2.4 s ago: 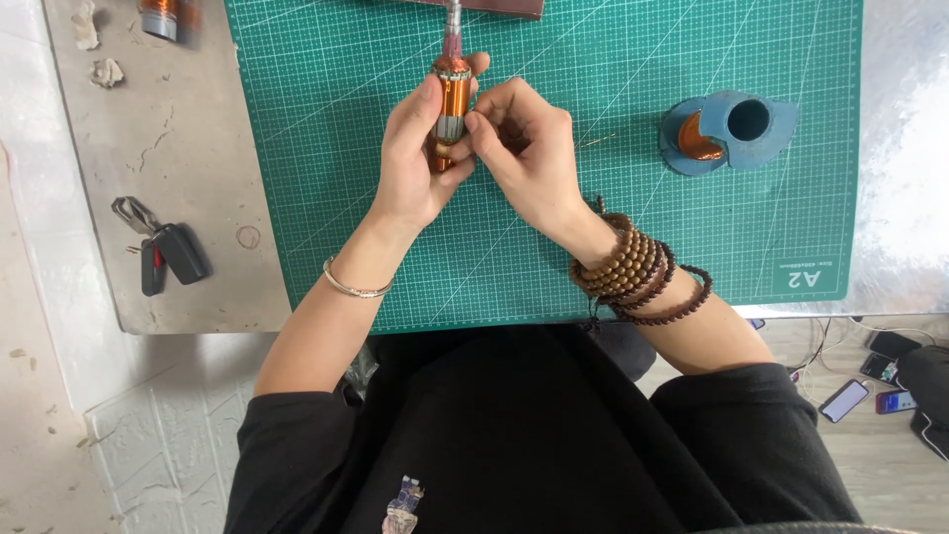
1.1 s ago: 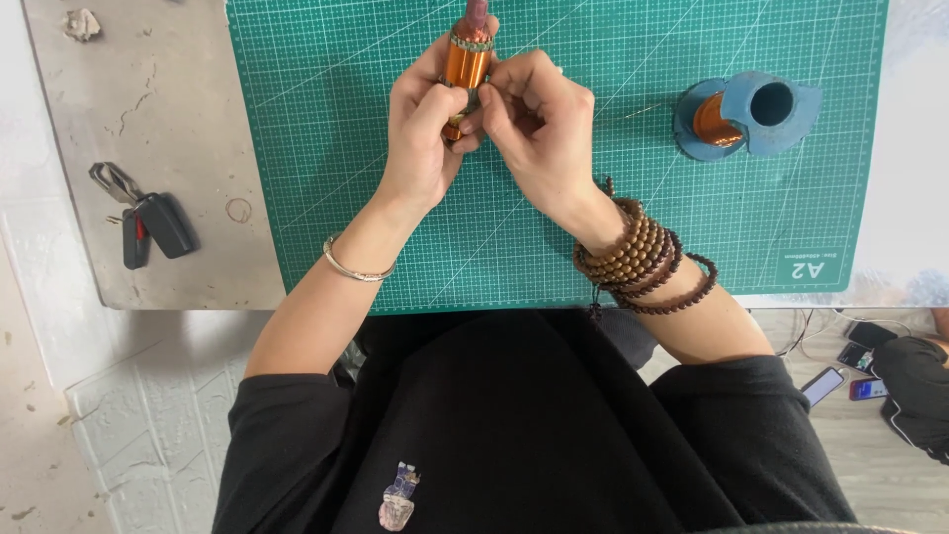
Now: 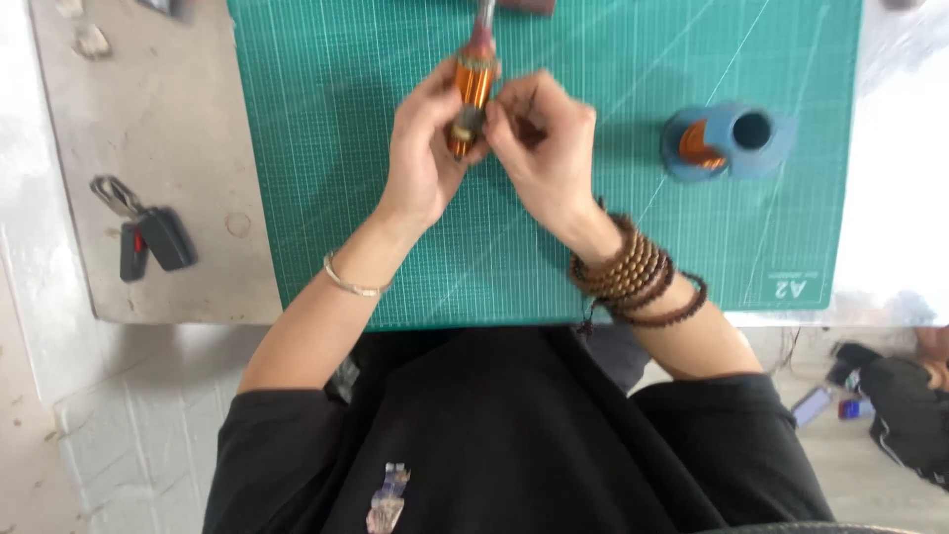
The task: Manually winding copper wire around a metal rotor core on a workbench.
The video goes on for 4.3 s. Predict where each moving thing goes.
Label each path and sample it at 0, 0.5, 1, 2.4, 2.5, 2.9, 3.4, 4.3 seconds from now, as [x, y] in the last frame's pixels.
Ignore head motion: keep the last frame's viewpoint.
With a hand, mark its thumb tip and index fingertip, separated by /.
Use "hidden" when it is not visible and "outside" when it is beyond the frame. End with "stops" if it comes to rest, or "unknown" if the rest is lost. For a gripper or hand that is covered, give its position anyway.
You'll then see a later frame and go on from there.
left hand: [460, 87]/[499, 63] [464, 109]/[494, 55] [466, 116]/[498, 65] [463, 82]/[494, 40] [458, 82]/[480, 32] [467, 106]/[496, 77] [450, 78]/[476, 47] [457, 80]/[480, 39]

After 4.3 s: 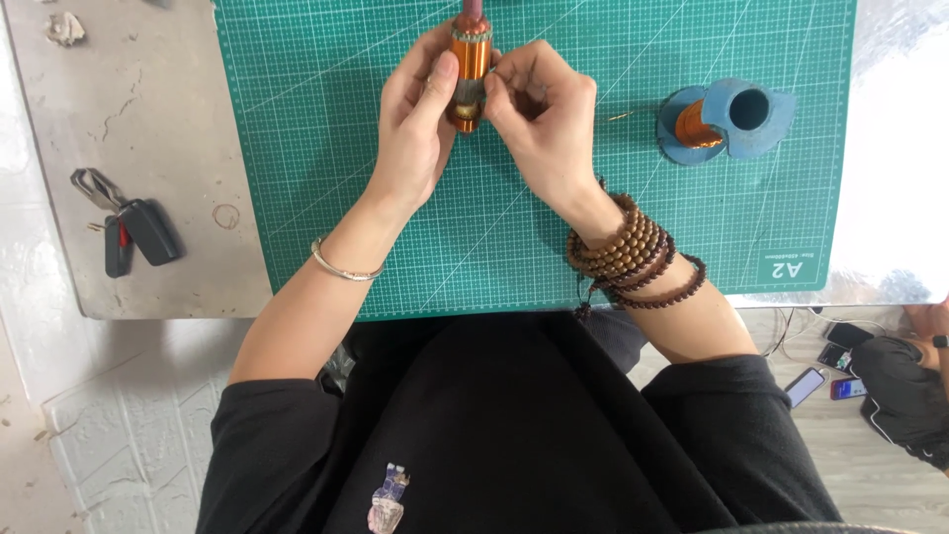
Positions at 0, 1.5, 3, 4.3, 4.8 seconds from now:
left hand: [452, 60]/[474, 18] [451, 90]/[486, 30] [456, 82]/[484, 50] [459, 85]/[489, 49] [464, 92]/[488, 49]

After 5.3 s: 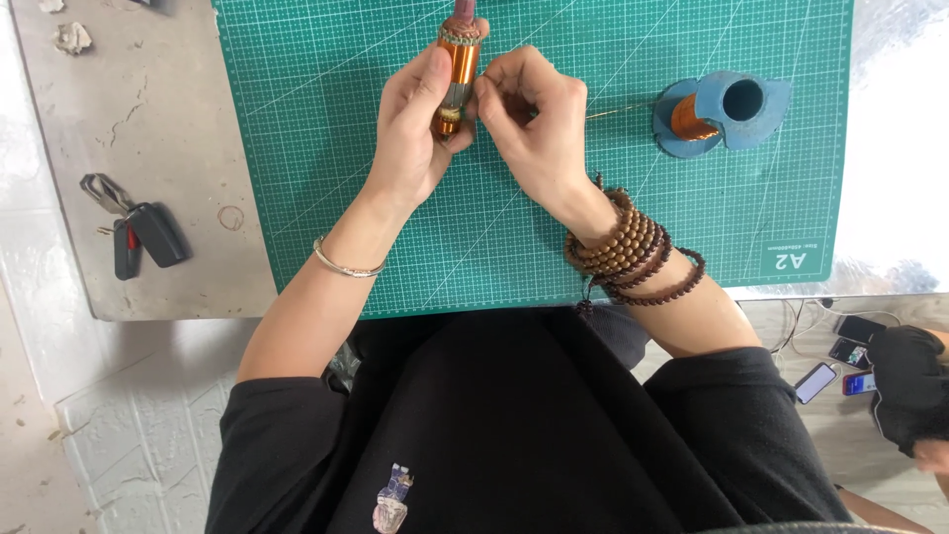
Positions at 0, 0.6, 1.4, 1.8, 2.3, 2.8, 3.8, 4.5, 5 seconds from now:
left hand: [446, 54]/[488, 30] [447, 52]/[481, 45] [450, 82]/[477, 41] [449, 61]/[486, 36] [438, 51]/[479, 45] [420, 46]/[473, 54] [450, 80]/[481, 55] [441, 53]/[486, 36] [433, 49]/[477, 48]

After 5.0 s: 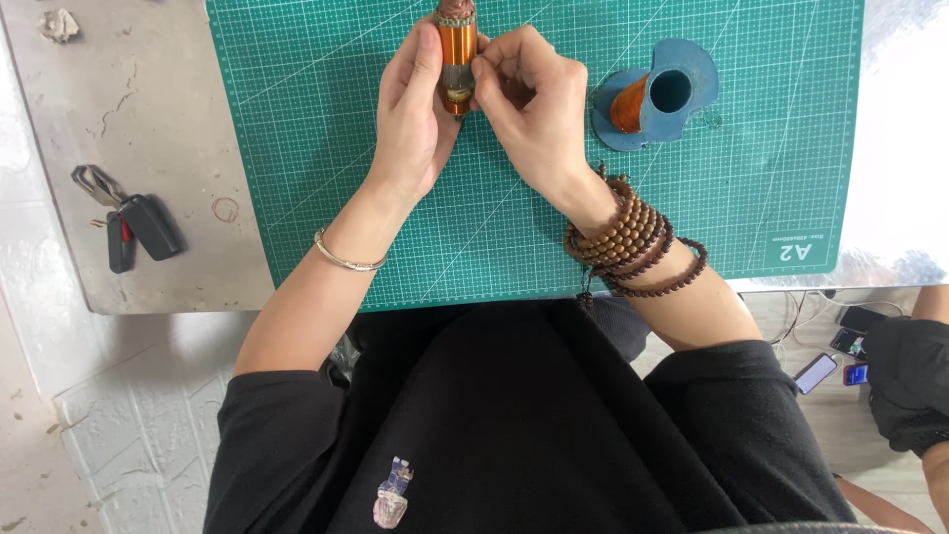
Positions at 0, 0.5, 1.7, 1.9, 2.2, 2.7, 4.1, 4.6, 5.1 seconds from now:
copper-wound metal rotor: [457, 46] [458, 46] [457, 48] [455, 46] [456, 46] [462, 43] [454, 41] [442, 32] [416, 18]
left hand: [430, 33]/[475, 33] [440, 35]/[472, 24] [435, 34]/[469, 21] [432, 33]/[470, 15] [453, 46]/[475, 42] [439, 38]/[469, 14] [466, 54]/[485, 10] [453, 44]/[463, 17] [427, 29]/outside
right hand: [474, 62]/[485, 78] [478, 59]/[488, 78] [479, 57]/[485, 78] [478, 60]/[483, 73] [477, 58]/[484, 75] [482, 54]/[491, 76] [478, 57]/[486, 72] [465, 161]/[472, 110] [611, 105]/[664, 136]

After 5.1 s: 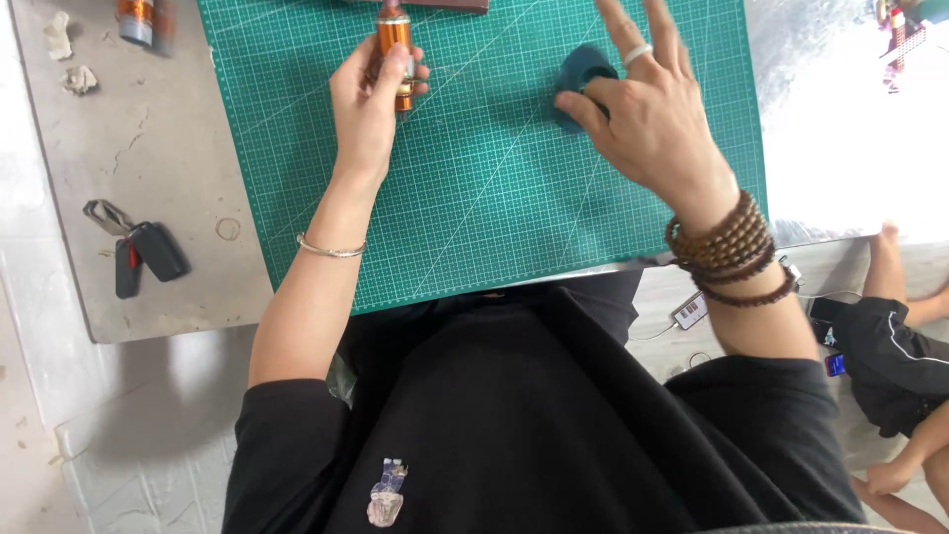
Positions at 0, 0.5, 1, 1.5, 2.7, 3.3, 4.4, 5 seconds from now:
copper-wound metal rotor: [394, 42] [369, 34] [375, 34] [404, 43] [411, 66] [423, 55] stops
blue spool of copper wire: [586, 86] [629, 99] [661, 85] [667, 98] stops
left hand: [404, 48]/[413, 28] [374, 37]/[390, 31] [377, 41]/[393, 28] [405, 52]/[421, 31] [429, 86]/[440, 49] [411, 49]/[436, 58] [409, 54]/[436, 54] [423, 59]/[441, 44]
right hand: [557, 96]/[604, 118] [601, 106]/[635, 121] [640, 80]/[699, 106] [557, 64]/[567, 56] [433, 77]/[443, 87] [440, 66]/[451, 81] [439, 68]/[449, 83] [437, 61]/[444, 74]

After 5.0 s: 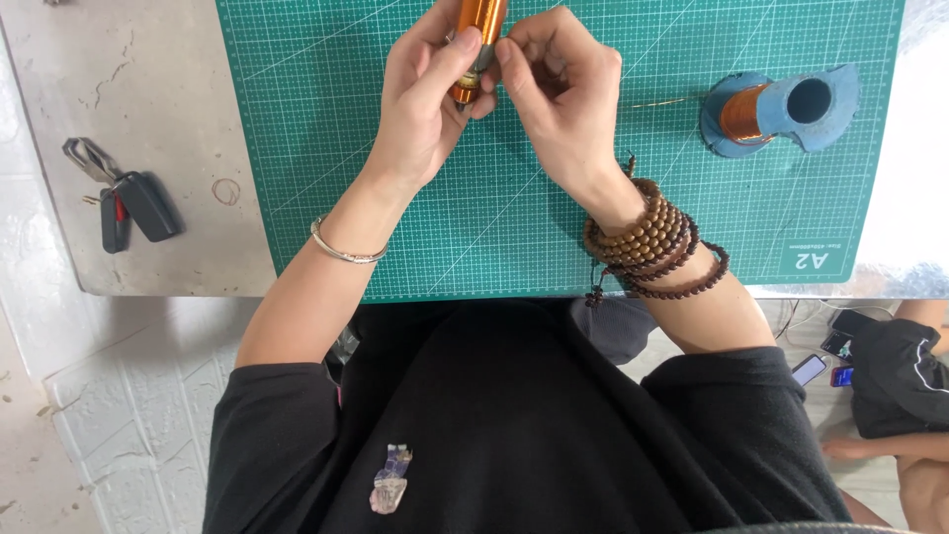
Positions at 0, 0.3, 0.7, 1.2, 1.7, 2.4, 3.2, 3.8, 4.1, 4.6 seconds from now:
left hand: [479, 34]/[505, 12] [464, 22]/[497, 39] [449, 17]/[499, 23] [460, 18]/[491, 32] [470, 56]/[507, 19] [463, 13]/[501, 22] [467, 21]/outside [458, 14]/outside [468, 57]/[500, 6] [474, 55]/[490, 17]

